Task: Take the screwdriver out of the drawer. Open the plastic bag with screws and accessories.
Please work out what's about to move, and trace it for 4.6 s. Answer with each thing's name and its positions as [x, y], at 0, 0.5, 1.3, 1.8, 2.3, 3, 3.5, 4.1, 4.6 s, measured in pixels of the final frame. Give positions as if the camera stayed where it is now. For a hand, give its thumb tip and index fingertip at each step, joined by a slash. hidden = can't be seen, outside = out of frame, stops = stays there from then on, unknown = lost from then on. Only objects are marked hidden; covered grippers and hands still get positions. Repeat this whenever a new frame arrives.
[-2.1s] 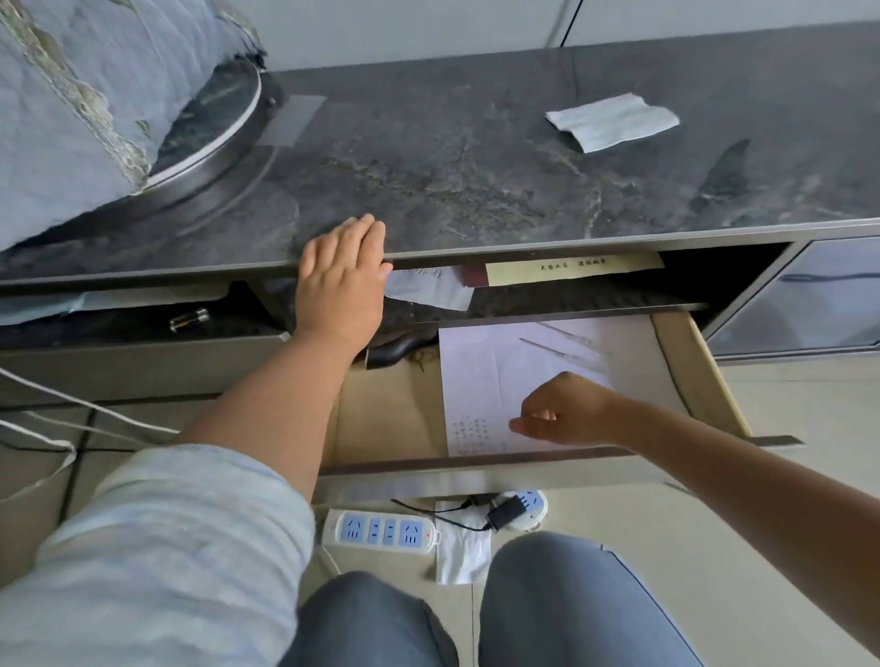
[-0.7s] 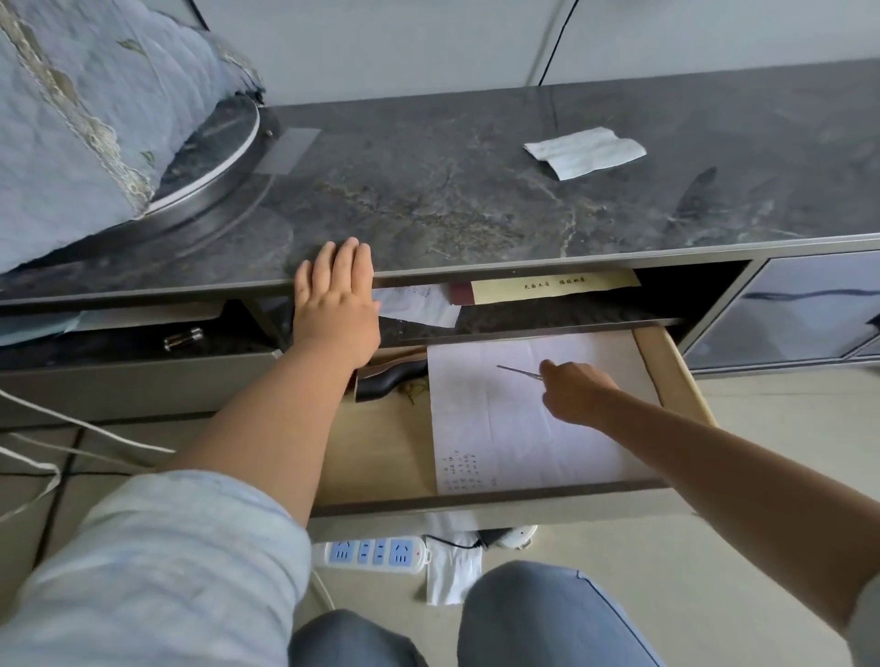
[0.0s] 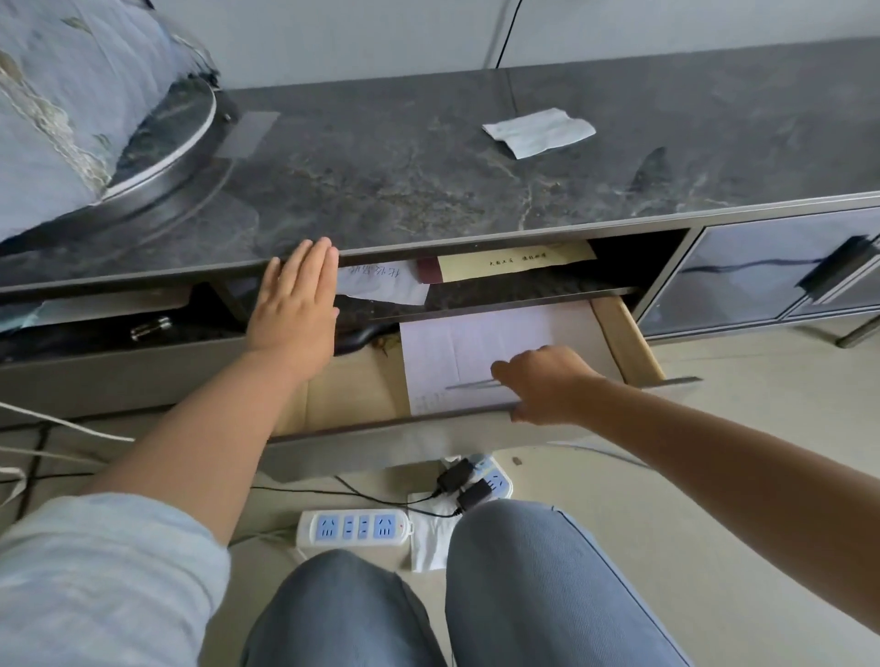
wooden drawer with grey front: [467, 385] [461, 338] [449, 336] [449, 336] hidden hidden hidden hidden hidden
pair of small clear-handled screwdrivers: [484, 384] [473, 318] [414, 384] hidden hidden hidden hidden hidden hidden
left hand: [331, 296]/[322, 232] [317, 331]/[319, 259] [313, 520]/[285, 442] unknown
right hand: [500, 404]/[495, 368] [498, 316]/[492, 315] [442, 380]/[439, 377] outside unknown

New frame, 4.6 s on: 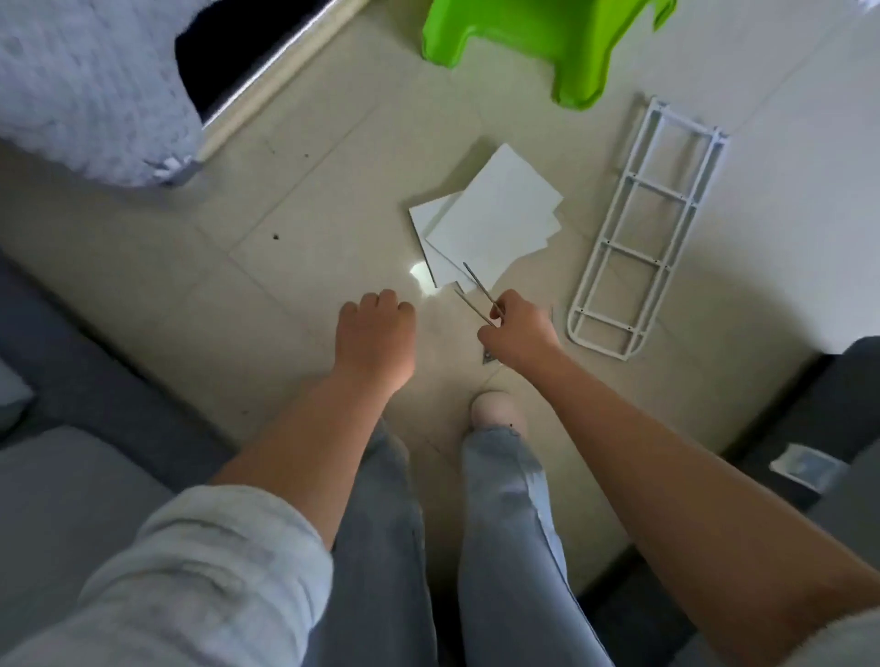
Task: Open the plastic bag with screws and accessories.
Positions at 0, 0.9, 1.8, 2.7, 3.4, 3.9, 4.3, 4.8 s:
pair of small clear-handled screwdrivers: [484, 303] [571, 341] [611, 399] [588, 414] stops
pair of white metal rack frames: [646, 227] [646, 227] [646, 227] [646, 227] [635, 242] [639, 247] [644, 252] [657, 269]
left hand: [393, 329]/[394, 315] [515, 309]/[516, 301] [577, 326]/[590, 324] [574, 333]/[582, 332] [586, 292]/[596, 285] [573, 246]/[577, 241] [576, 245]/[579, 237] [603, 271]/[624, 259]
right hand: [490, 330]/[490, 315] [573, 359]/[566, 363] [605, 406]/[608, 407] [595, 418]/[595, 424] [621, 348]/[625, 349] [561, 292]/[590, 292] [600, 297]/[605, 289] [642, 340]/[643, 334]

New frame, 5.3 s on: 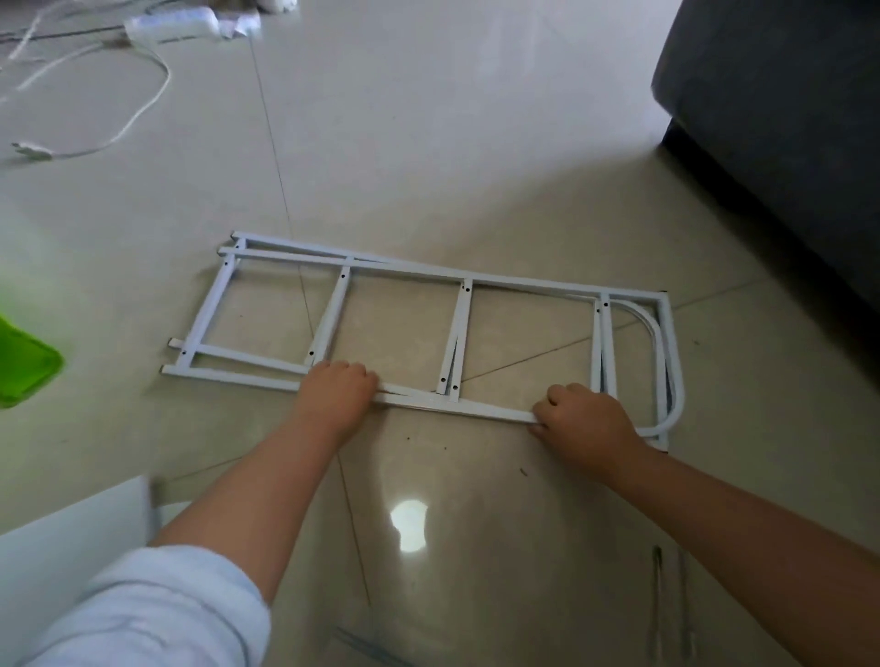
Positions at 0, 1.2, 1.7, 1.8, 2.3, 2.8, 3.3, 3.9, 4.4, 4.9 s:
pair of white metal rack frames: [433, 337] [327, 262] [225, 300] stops
stack of white shelf boards: [69, 550] [69, 550] outside outside outside outside outside outside outside [302, 382]
left hand: [363, 384]/[372, 370] [193, 432]/[202, 412] outside outside outside outside outside outside outside [201, 291]/[168, 279]
right hand: [560, 480]/[567, 452] [414, 329]/[411, 303] [171, 558]/[207, 534] [179, 579]/[224, 549] [193, 616]/[190, 610] [141, 613]/[146, 620] outside outside outside [474, 175]/[480, 236]

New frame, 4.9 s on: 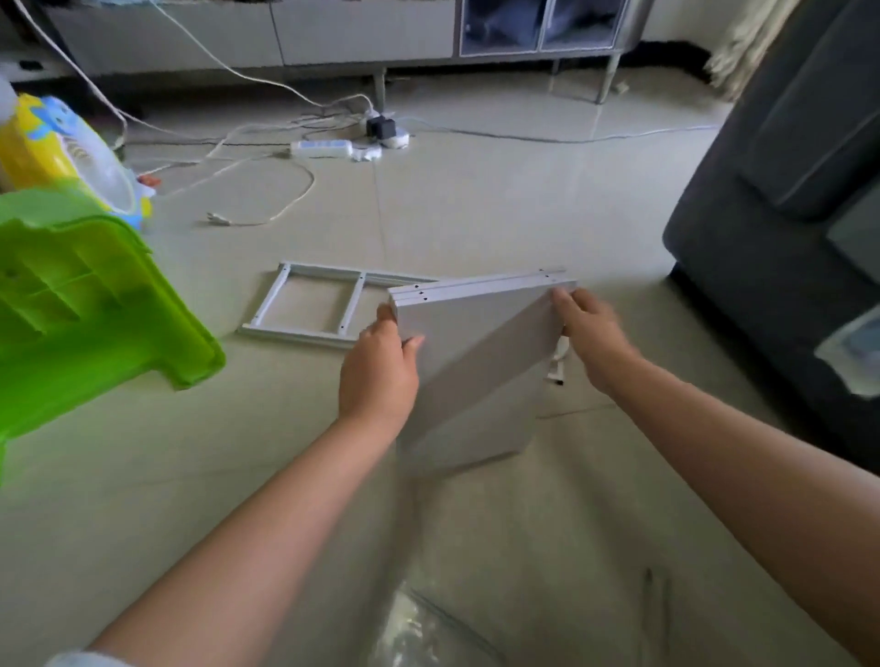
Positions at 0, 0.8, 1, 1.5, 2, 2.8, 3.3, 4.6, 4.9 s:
pair of small clear-handled screwdrivers: [656, 615] [656, 615] [656, 615] [656, 615] [656, 615] [656, 615] [656, 615] [656, 615] [656, 641]
stack of white shelf boards: [474, 371] [664, 482] [664, 504] [649, 484] [634, 443] [651, 429] stops
clear zip bag of screws: [426, 633] [426, 633] [426, 633] [426, 633] [426, 633] [426, 633] outside [282, 574] [282, 574]
left hand: [409, 326]/[384, 317] [602, 395]/[595, 379] [602, 414]/[590, 394] [623, 527]/[600, 493] [613, 483]/[608, 477] [475, 467]/[482, 448] [363, 642]/[362, 619] [401, 589]/[401, 569] [491, 604]/[491, 580]
right hand: [551, 288]/[550, 320] [683, 385]/[678, 384] [684, 400]/[678, 392] outside/[711, 549] [710, 586]/[680, 515] [579, 465]/[589, 453] [432, 572]/[441, 561] [547, 571]/[560, 577] outside/[687, 652]

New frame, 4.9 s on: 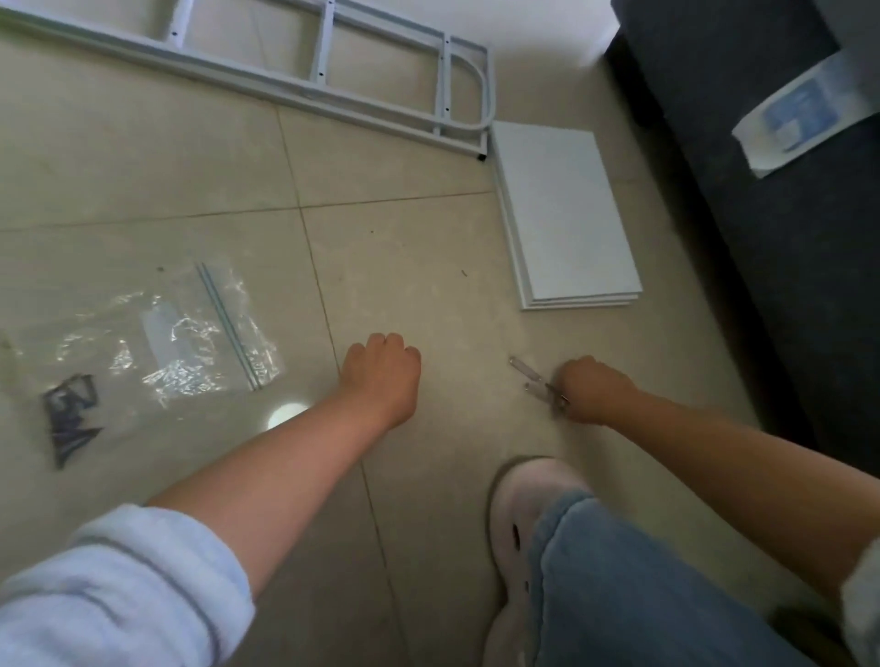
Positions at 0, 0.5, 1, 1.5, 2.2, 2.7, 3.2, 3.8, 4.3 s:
pair of small clear-handled screwdrivers: [543, 386] [436, 346] [384, 351] [324, 319] [291, 240] [259, 247] hidden hidden hidden
clear zip bag of screws: [151, 358] [151, 358] [144, 354] [157, 358] [125, 370] [101, 373] outside outside [14, 344]
left hand: [403, 366]/[401, 349] [294, 336]/[288, 327] [266, 346]/[233, 343] [263, 331]/[223, 338] [245, 371]/[199, 365] [196, 369]/[203, 377] outside outside outside
right hand: [562, 407]/[565, 391] [453, 346]/[454, 340] [394, 357]/[400, 341] [328, 303]/[336, 285] [316, 250]/[311, 240] [295, 256]/[291, 241] [141, 222]/[133, 241] outside outside/[10, 285]

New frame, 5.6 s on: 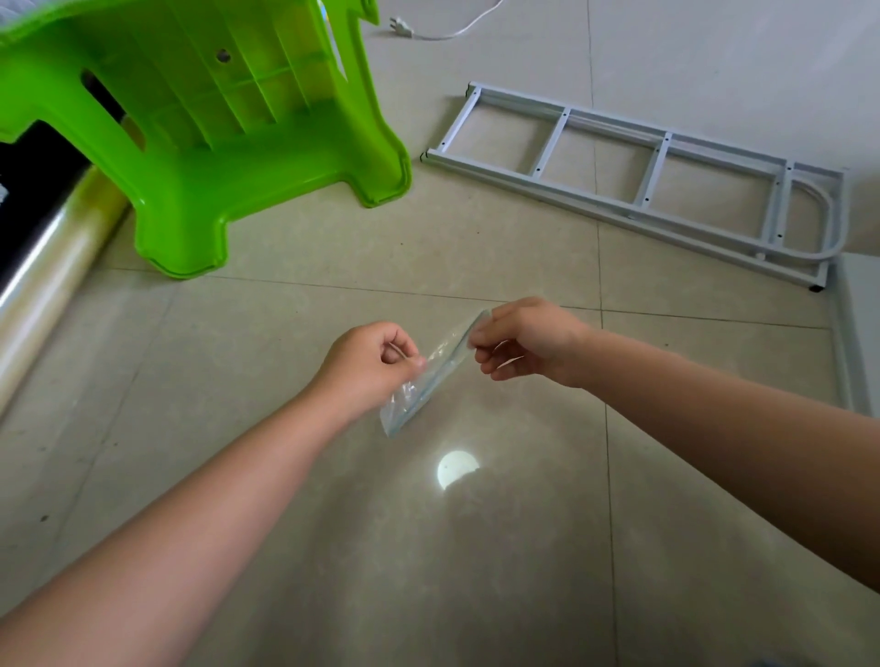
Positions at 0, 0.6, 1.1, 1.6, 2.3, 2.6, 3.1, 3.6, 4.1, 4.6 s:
clear zip bag of screws: [433, 374] [437, 364] [448, 361] [454, 364] [465, 367] [483, 362] [483, 356] [478, 354] [487, 348] [485, 348]
left hand: [424, 361]/[417, 360] [428, 350]/[426, 365] [435, 351]/[439, 365] [428, 330]/[421, 352] [453, 353]/[451, 368] [456, 347]/[453, 361] [462, 341]/[455, 368] [439, 327]/[431, 352] [412, 321]/[411, 320] [457, 306]/[472, 286]
right hand: [471, 341]/[468, 344] [455, 337]/[467, 345] [454, 328]/[461, 350] [469, 333]/[481, 351] [470, 345]/[477, 359] [499, 361]/[500, 362] [488, 341]/[492, 353] [517, 360]/[520, 371] [548, 315]/[564, 331] [554, 323]/[532, 335]

